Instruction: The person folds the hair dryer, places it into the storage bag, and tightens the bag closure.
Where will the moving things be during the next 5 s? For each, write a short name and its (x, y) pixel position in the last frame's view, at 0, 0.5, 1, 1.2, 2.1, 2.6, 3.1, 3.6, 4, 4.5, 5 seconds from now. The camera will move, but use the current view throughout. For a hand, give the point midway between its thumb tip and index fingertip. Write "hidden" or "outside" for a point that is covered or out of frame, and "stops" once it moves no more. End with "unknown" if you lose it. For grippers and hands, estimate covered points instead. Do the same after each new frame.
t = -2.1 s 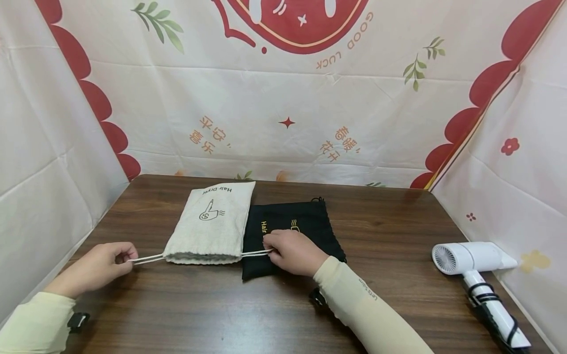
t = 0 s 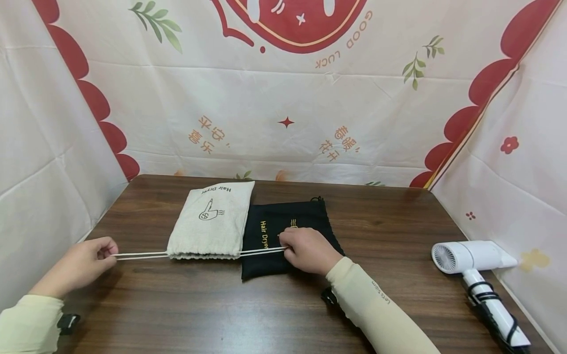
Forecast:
left hand: (124, 259) (122, 257) (117, 256) (115, 255) (107, 255) (101, 251) (98, 251) (97, 251) (94, 252) (103, 259) (101, 255)
right hand: (298, 250) (302, 248) (307, 247) (312, 246) (322, 247) (328, 248) (331, 247) (334, 248) (334, 248) (328, 252) (349, 247)

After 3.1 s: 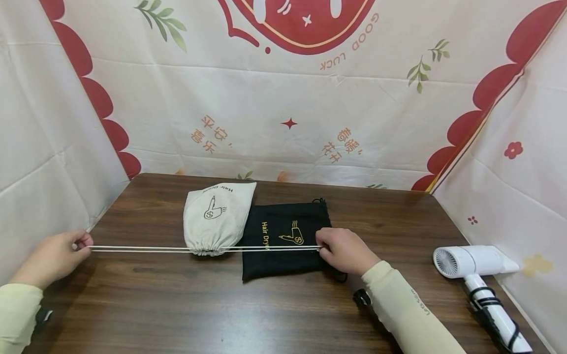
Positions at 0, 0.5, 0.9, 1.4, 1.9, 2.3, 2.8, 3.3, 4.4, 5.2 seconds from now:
left hand: (99, 249) (98, 249) (95, 250) (103, 257) (102, 253) (119, 244) (161, 224) (224, 209) (346, 231) (471, 275)
right hand: (333, 249) (335, 250) (335, 250) (330, 254) (351, 250) (405, 247) (471, 268) (488, 291) stops

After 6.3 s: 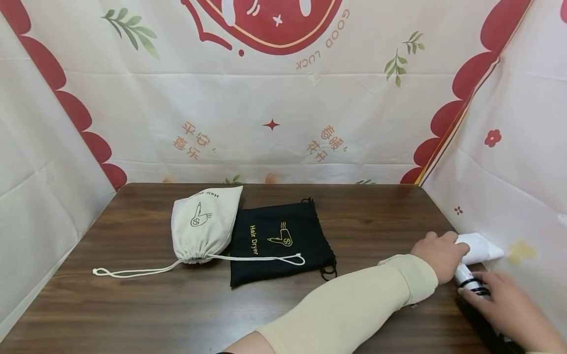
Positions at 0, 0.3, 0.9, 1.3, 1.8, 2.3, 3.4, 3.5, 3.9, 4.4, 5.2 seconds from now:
white folding hair dryer: (466, 269) (466, 269) (455, 258) (435, 248) (367, 225) (309, 219) (277, 225) (277, 225) (274, 223) stops
left hand: (471, 259) (470, 259) (455, 251) (431, 239) (371, 218) (318, 215) (286, 224) (285, 225) (284, 221) stops
right hand: (473, 284) (477, 296) (473, 284) (455, 272) (395, 248) (343, 239) (316, 239) (317, 239) (318, 234) (320, 233) (325, 232)

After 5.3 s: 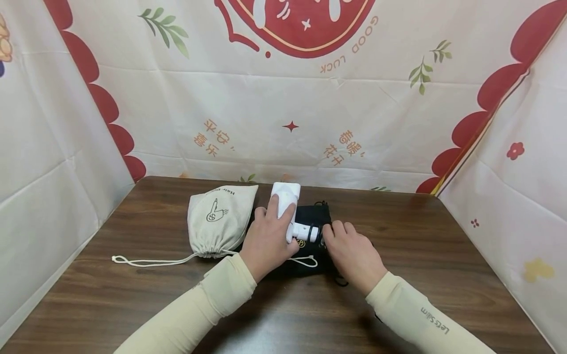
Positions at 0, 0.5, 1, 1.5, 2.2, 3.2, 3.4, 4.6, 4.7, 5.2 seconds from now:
right hand: (340, 236) (342, 238) (339, 233) (339, 229) (337, 228) (334, 226) (334, 226) (333, 229) stops

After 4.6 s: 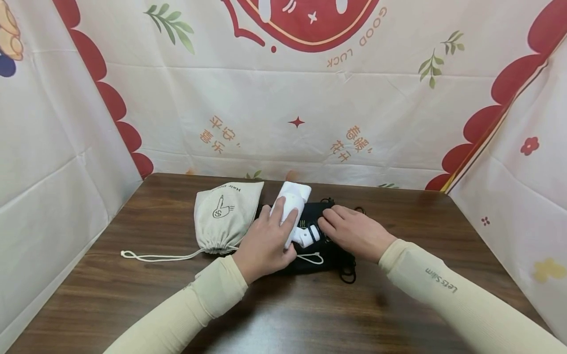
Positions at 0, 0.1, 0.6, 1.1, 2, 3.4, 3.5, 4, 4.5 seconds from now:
left hand: (301, 225) (301, 226) (304, 228) (302, 225) (301, 223) (300, 231) (300, 230) (300, 232) (304, 239)

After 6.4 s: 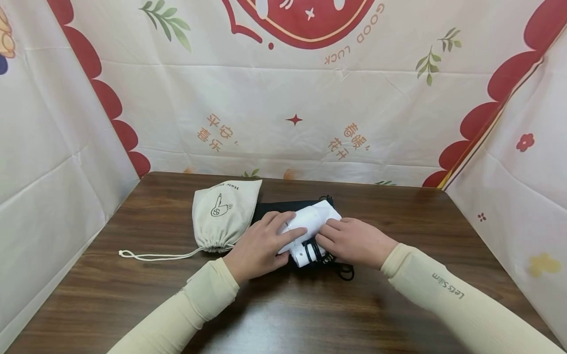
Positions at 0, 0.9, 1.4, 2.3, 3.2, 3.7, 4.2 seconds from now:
white folding hair dryer: (312, 232) (337, 215) (366, 208) (372, 217) stops
black drawstring bag: (296, 245) (296, 245) (296, 245) (296, 245) (296, 232) stops
left hand: (306, 241) (296, 238) (296, 247) (330, 232) (322, 244) (323, 243) (327, 240)
right hand: (335, 241) (358, 237) (381, 230) (386, 238) (381, 235) stops

